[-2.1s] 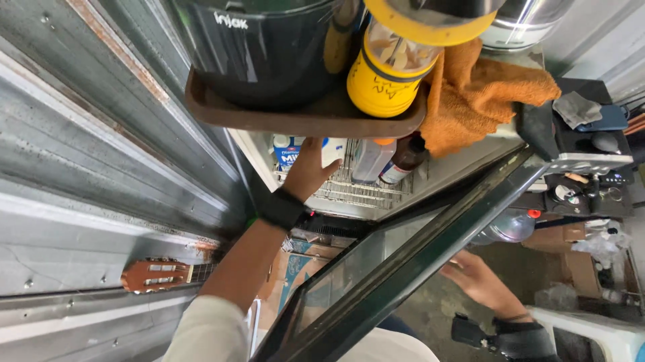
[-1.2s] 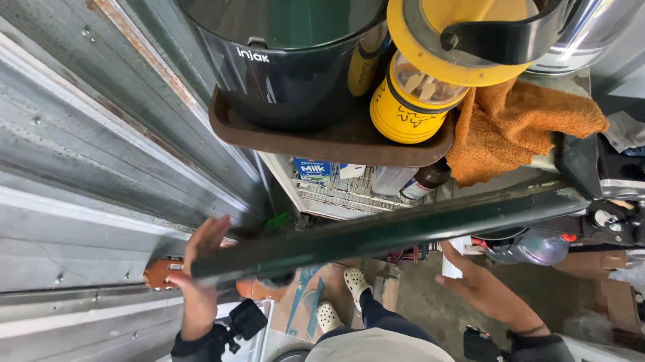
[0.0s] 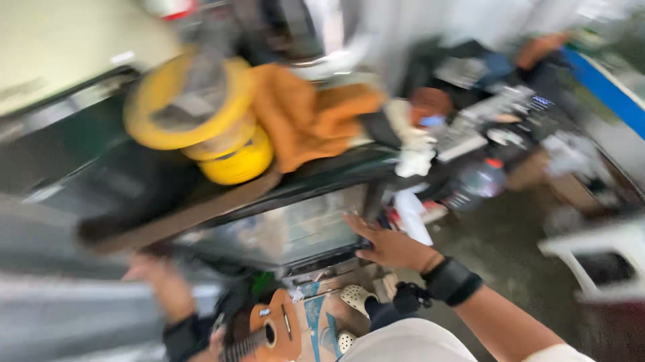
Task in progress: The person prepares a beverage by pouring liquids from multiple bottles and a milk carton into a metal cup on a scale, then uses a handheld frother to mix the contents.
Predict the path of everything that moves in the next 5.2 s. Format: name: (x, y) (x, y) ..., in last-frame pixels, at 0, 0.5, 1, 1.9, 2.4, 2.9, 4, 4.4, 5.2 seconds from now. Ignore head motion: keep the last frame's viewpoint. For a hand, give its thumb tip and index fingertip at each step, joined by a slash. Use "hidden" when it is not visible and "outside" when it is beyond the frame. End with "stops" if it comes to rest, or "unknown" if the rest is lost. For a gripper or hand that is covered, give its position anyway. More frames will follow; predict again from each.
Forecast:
right hand: (357, 257)/(345, 211) (476, 295)/(477, 261) (602, 292)/(611, 263) outside outside outside outside outside outside

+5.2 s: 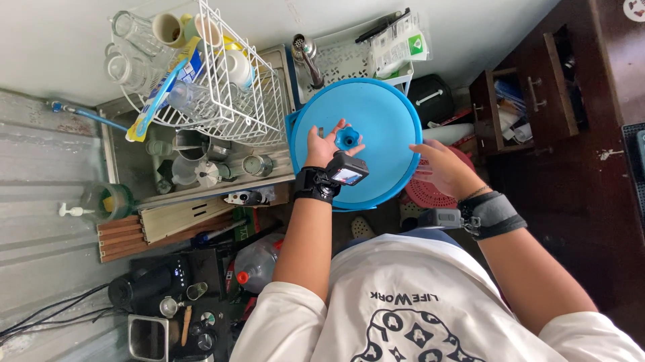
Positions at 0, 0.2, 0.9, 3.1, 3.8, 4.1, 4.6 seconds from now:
round blue cooler lid: (356, 143) (355, 126) (230, 189) hidden hidden hidden (179, 291)
metal ice scoop: hidden hidden (358, 158) (336, 161) (345, 165) (345, 164) (375, 145)
left hand: (312, 125)/(344, 122) (294, 103)/(331, 104) (95, 254)/(176, 210) unknown
right hand: (413, 145)/(408, 145) (424, 130)/(412, 132) (362, 141)/(359, 145) (344, 153)/(352, 147) (357, 150)/(367, 146) (359, 149)/(370, 149) (401, 137)/(407, 138)

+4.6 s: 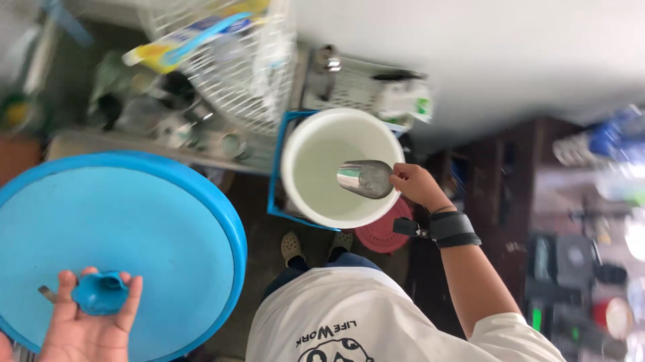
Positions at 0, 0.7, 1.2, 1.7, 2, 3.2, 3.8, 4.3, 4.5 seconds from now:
round blue cooler lid: (113, 261) (265, 126) (356, 122) (392, 128) (394, 132) (382, 159) (343, 195) (356, 166) (351, 171)
metal ice scoop: (366, 178) (546, 312) outside outside outside (586, 275) (383, 181) hidden hidden
left hand: (48, 296)/(73, 279) (221, 116)/(228, 121) (307, 119)/(311, 126) (342, 111)/(343, 119) (348, 109)/(347, 116) (311, 118)/(336, 130) (286, 167)/(318, 164) (325, 137)/(350, 141) (335, 141)/(353, 145)
right hand: (392, 180)/(395, 183) (561, 348)/(552, 351) outside outside outside (605, 322)/(599, 314) (385, 183)/(383, 182) (445, 230)/(441, 222) (457, 251)/(455, 244)

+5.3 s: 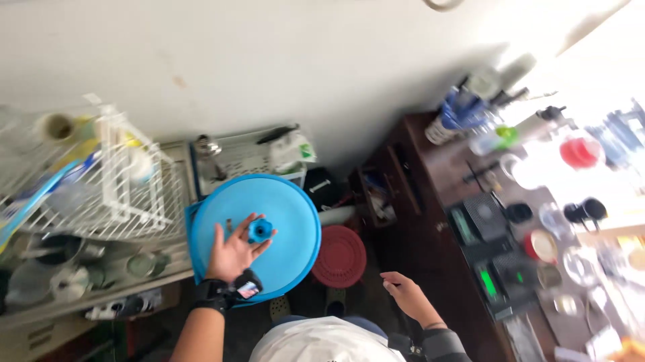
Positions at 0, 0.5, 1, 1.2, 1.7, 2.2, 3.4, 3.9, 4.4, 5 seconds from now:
round blue cooler lid: (256, 237) (255, 233) (282, 202) (282, 202) hidden hidden hidden hidden hidden hidden
metal cup: (545, 276) (545, 276) (545, 276) (545, 276) (545, 276) (545, 276) (541, 263) (526, 264) stops
white handheld frother: (581, 355) (581, 355) (581, 355) (581, 355) (581, 355) (598, 333) outside (594, 316) (573, 303) (605, 289)
small shot glass: (565, 304) (565, 304) (565, 304) (565, 304) (565, 304) (565, 304) (565, 304) (565, 304) (563, 295) (586, 277)
left hand: (214, 221)/(255, 214) (220, 214)/(251, 211) (300, 197)/(302, 175) (373, 225)/(378, 198) (489, 271)/(497, 254) (522, 280)/(547, 252) (532, 281)/(547, 258) (521, 282)/(531, 258) stops
right hand: (385, 284)/(383, 275) (394, 345)/(393, 335) outside/(459, 357) outside/(489, 358) (547, 338)/outside (587, 331)/(589, 336) outside (583, 305)/(591, 308) (557, 293)/(573, 297) (579, 282)/(597, 269)

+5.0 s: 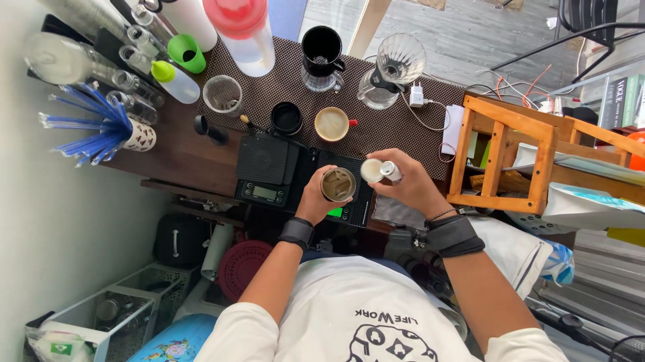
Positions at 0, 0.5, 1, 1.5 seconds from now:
white handheld frother: (390, 172) (364, 186) (385, 180) (399, 157)
small shot glass: (372, 170) (344, 185) (347, 186) (379, 157)
right hand: (370, 185)/(370, 156) (354, 196)/(339, 173) (353, 196)/(329, 180) (377, 169)/(385, 144)

